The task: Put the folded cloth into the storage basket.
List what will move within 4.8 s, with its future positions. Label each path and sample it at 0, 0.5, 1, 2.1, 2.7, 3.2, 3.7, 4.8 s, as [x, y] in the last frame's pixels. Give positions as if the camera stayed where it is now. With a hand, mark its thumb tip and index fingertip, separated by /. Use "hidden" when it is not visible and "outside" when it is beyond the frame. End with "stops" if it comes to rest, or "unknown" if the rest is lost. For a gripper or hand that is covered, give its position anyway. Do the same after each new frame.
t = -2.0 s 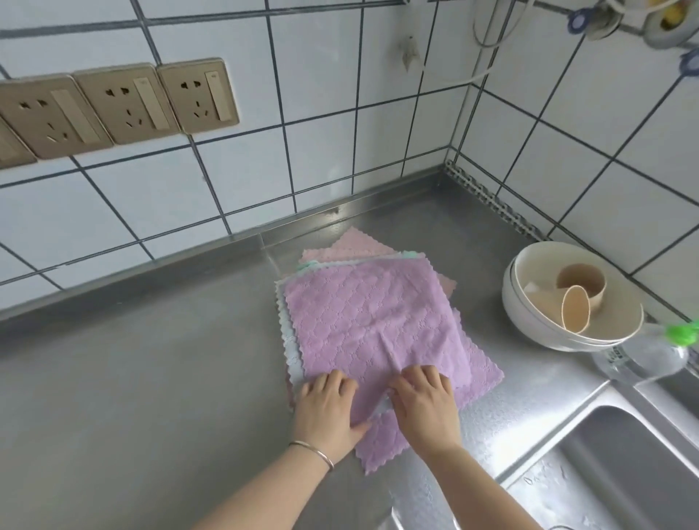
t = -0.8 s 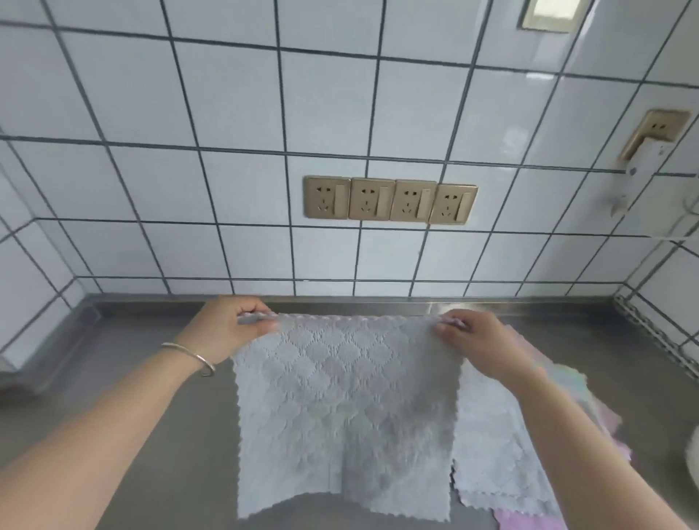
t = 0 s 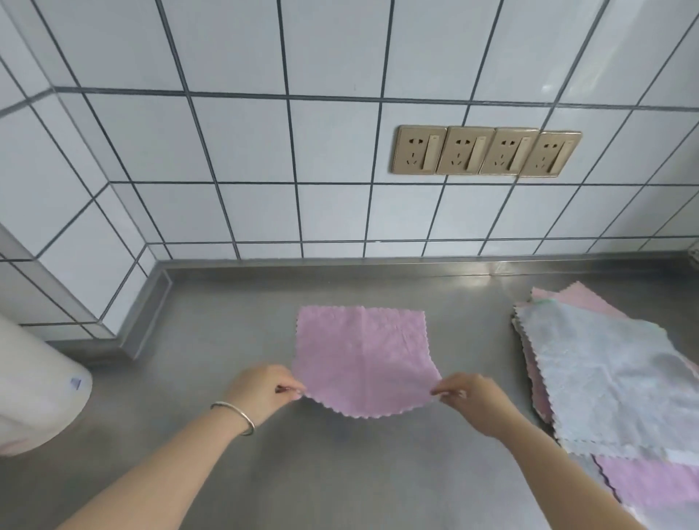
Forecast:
purple and grey two-sided cloth: [364, 358] [365, 386] [364, 388] [366, 381] stops
left hand: [302, 394]/[314, 393] [290, 375]/[294, 378] [298, 335]/[296, 344] [312, 376]/[288, 378] [325, 449]/[314, 410] [326, 484]/[314, 455] [331, 455]/[316, 423] [301, 432]/[315, 429]
right hand: [440, 400]/[428, 400] [429, 388]/[433, 395] [426, 338]/[426, 348] [423, 372]/[437, 363] [398, 440]/[398, 420] [402, 440]/[398, 425] [390, 451]/[392, 428] [433, 438]/[412, 434]

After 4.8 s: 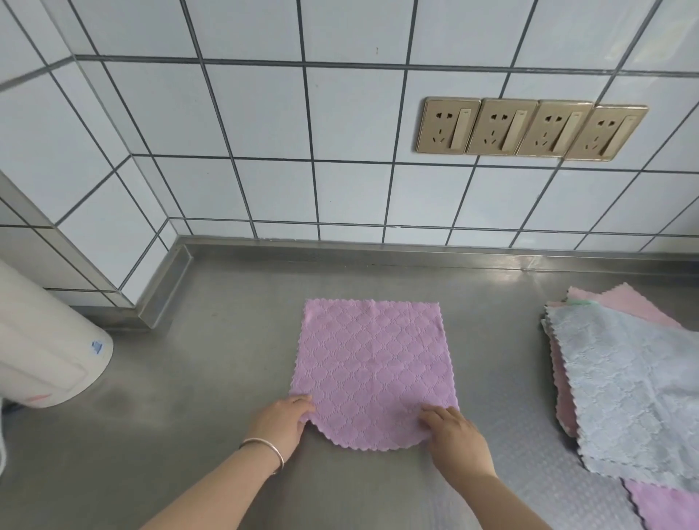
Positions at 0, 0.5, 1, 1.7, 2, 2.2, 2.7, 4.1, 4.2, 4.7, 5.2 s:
purple and grey two-sided cloth: [374, 372] [372, 409] [372, 393] [371, 385] [370, 383] [370, 382] [371, 385] [355, 377] [345, 375] [329, 377] [325, 382]
left hand: [302, 416]/[316, 415] [294, 440]/[278, 437] [304, 368]/[302, 379] [299, 353]/[292, 366] [293, 353]/[286, 355] [295, 353]/[288, 357] [359, 395]/[353, 371] [395, 341]/[394, 349] [390, 337]/[391, 360] [304, 348]/[300, 338] [277, 369]/[284, 353]
right hand: [438, 438]/[417, 431] [444, 444]/[455, 450] [430, 362]/[429, 367] [431, 350]/[440, 338] [442, 357]/[441, 341] [440, 362]/[441, 344] [370, 390]/[374, 367] [408, 364]/[410, 351] [386, 360]/[387, 351] [338, 453]/[341, 383] [347, 422]/[338, 385]

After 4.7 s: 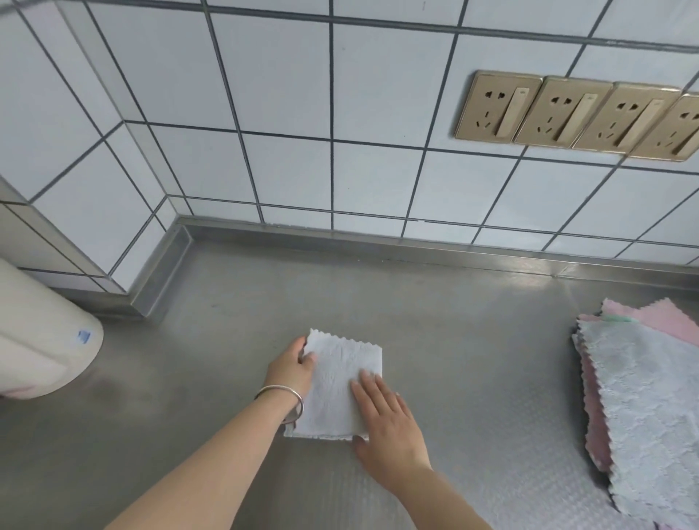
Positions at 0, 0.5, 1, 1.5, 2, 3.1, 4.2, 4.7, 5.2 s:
purple and grey two-sided cloth: [336, 387] [332, 391] [332, 391] [334, 390] [334, 390] [335, 392] [359, 348] [405, 409] [455, 429]
left hand: [311, 353]/[307, 340] [280, 372]/[288, 353] [294, 378]/[287, 354] [300, 364]/[292, 339] [333, 384]/[322, 364] [295, 390]/[290, 383] [319, 309]/[303, 353] [353, 352]/[336, 393] [417, 354]/[405, 366]
right hand: [343, 473]/[349, 394] [354, 438]/[345, 395] [348, 439]/[347, 396] [357, 382]/[360, 366] [348, 381]/[357, 364] [384, 385]/[385, 376] [412, 329]/[408, 364] [467, 390]/[455, 422] [530, 445]/[513, 490]

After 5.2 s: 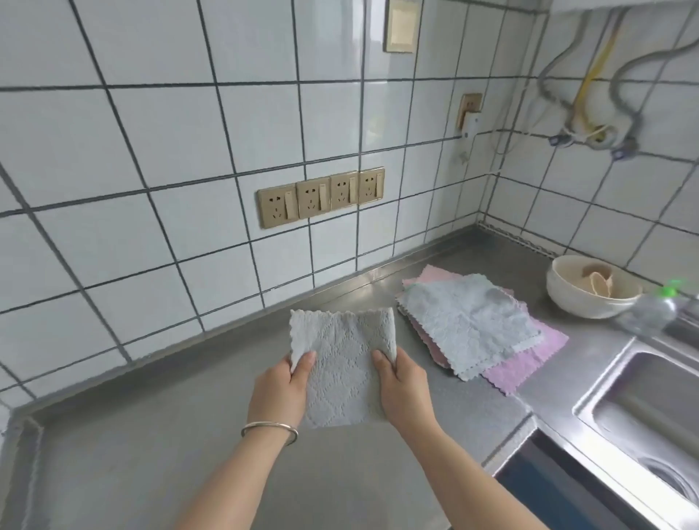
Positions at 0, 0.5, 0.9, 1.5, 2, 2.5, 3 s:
purple and grey two-sided cloth: [343, 366] outside outside hidden hidden hidden hidden
left hand: [306, 345]/[306, 362] [361, 475]/[344, 505] outside unknown
right hand: [377, 351]/[380, 373] outside unknown

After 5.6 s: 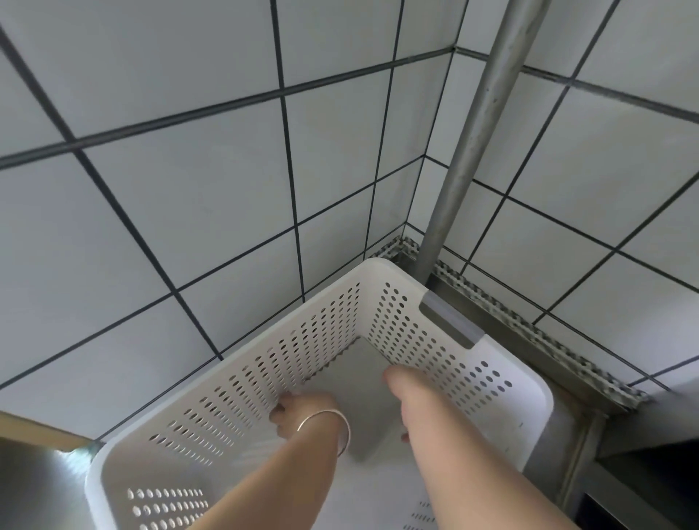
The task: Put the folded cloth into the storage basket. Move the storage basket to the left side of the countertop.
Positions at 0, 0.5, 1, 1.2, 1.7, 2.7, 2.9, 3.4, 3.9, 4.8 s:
white perforated storage basket: [322, 432] [322, 432] [322, 432] [322, 432] [322, 432] [335, 459] [364, 497] hidden hidden hidden
right hand: [391, 370]/[393, 370] [369, 409]/[369, 383] [382, 413]/[369, 398] [376, 491]/[367, 472] [400, 500]/[383, 494] [467, 323]/[475, 338] [544, 360]/[572, 407] unknown

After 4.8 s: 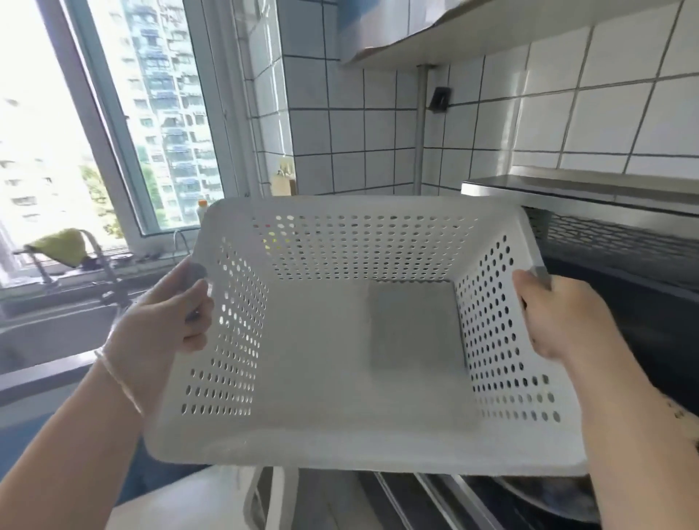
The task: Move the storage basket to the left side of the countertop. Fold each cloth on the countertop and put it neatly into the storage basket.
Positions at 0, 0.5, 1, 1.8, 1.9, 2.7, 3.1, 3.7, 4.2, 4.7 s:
white perforated storage basket: [363, 333] outside outside outside outside outside hidden hidden hidden hidden
left hand: [209, 283]/[211, 290] outside unknown
right hand: [514, 267]/[516, 301] [167, 334]/[177, 382] outside outside outside outside outside outside outside outside

